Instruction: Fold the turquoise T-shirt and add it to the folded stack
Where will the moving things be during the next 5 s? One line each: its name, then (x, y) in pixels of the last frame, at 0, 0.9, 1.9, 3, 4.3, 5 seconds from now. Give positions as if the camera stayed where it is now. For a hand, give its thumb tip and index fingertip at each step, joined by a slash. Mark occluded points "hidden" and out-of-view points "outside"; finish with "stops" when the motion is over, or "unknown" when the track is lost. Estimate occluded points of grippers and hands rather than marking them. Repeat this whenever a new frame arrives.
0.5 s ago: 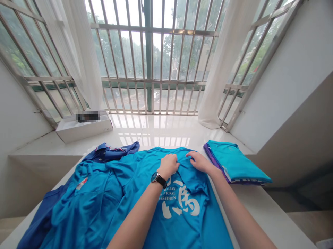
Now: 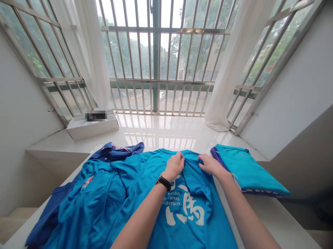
left hand: (183, 159)/(183, 159) (184, 160)/(188, 153) (192, 167)/(194, 165) (186, 161)/(187, 158) unknown
right hand: (200, 164)/(197, 161) (209, 156)/(206, 157) (202, 156)/(199, 156) (207, 160)/(205, 160) (202, 219)/(204, 218) outside/(214, 236)

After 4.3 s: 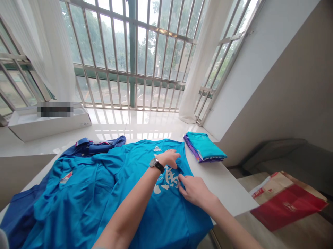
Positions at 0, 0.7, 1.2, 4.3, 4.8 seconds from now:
right hand: (179, 183)/(181, 183) (195, 213)/(187, 192) (199, 211)/(199, 216) unknown

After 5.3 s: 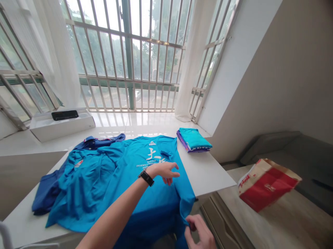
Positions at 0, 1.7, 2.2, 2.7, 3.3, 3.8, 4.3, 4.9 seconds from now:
left hand: (180, 177)/(180, 171) (192, 173)/(191, 168) (176, 150)/(177, 149) (167, 143)/(165, 141) (165, 144)/(164, 143) (162, 140)/(162, 140) (160, 142)/(162, 142) (159, 142)/(162, 141)

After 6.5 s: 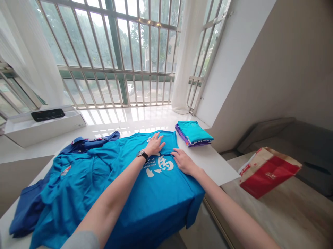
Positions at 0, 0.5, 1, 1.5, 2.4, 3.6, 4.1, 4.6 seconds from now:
turquoise T-shirt with white marathon print: (154, 178) (157, 175) (157, 168) (156, 168) (156, 171) (156, 171) stops
left hand: (164, 143)/(163, 136) (153, 149)/(149, 141) unknown
right hand: (174, 157)/(170, 154) (161, 147)/(164, 140) (161, 139)/(163, 134) (207, 181)/(204, 182) (196, 200)/(200, 204) (211, 196)/(209, 195) (206, 194)/(208, 194) (212, 197)/(212, 193)

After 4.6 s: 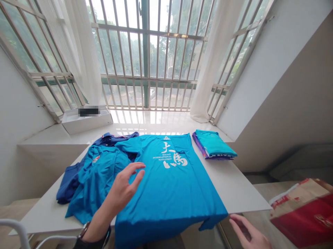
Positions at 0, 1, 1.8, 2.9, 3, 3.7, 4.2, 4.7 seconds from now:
left hand: (143, 172)/(145, 169) (128, 144)/(126, 142) (149, 136)/(150, 131) (145, 145)/(146, 142) (144, 144)/(146, 141) (147, 142)/(149, 140) (149, 137)/(151, 136) (149, 139)/(150, 137)
right hand: (231, 224)/(230, 219) (150, 132)/(150, 135) (154, 131)/(151, 137) (158, 142)/(160, 142) (159, 143)/(161, 142) (160, 144)/(164, 145) stops

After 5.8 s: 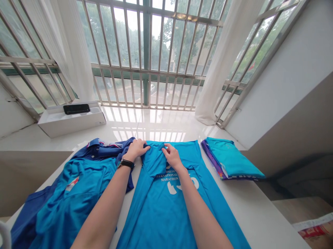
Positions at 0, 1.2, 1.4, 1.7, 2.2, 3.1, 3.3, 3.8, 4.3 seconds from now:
turquoise T-shirt with white marathon print: (175, 199) (176, 199) (177, 198) (180, 200) (188, 206) (182, 212) (180, 207) (180, 207) (176, 199)
left hand: (150, 147)/(146, 146) (143, 145)/(141, 145) (143, 145)/(141, 145) (147, 140)/(146, 134) (144, 205)/(143, 189) unknown
right hand: (163, 148)/(162, 146) (166, 149)/(165, 150) (161, 147)/(159, 146) (147, 159)/(151, 149) (148, 158)/(151, 149) (149, 158)/(151, 150) (149, 158)/(151, 150) (143, 152)/(142, 143) (155, 174)/(153, 167)

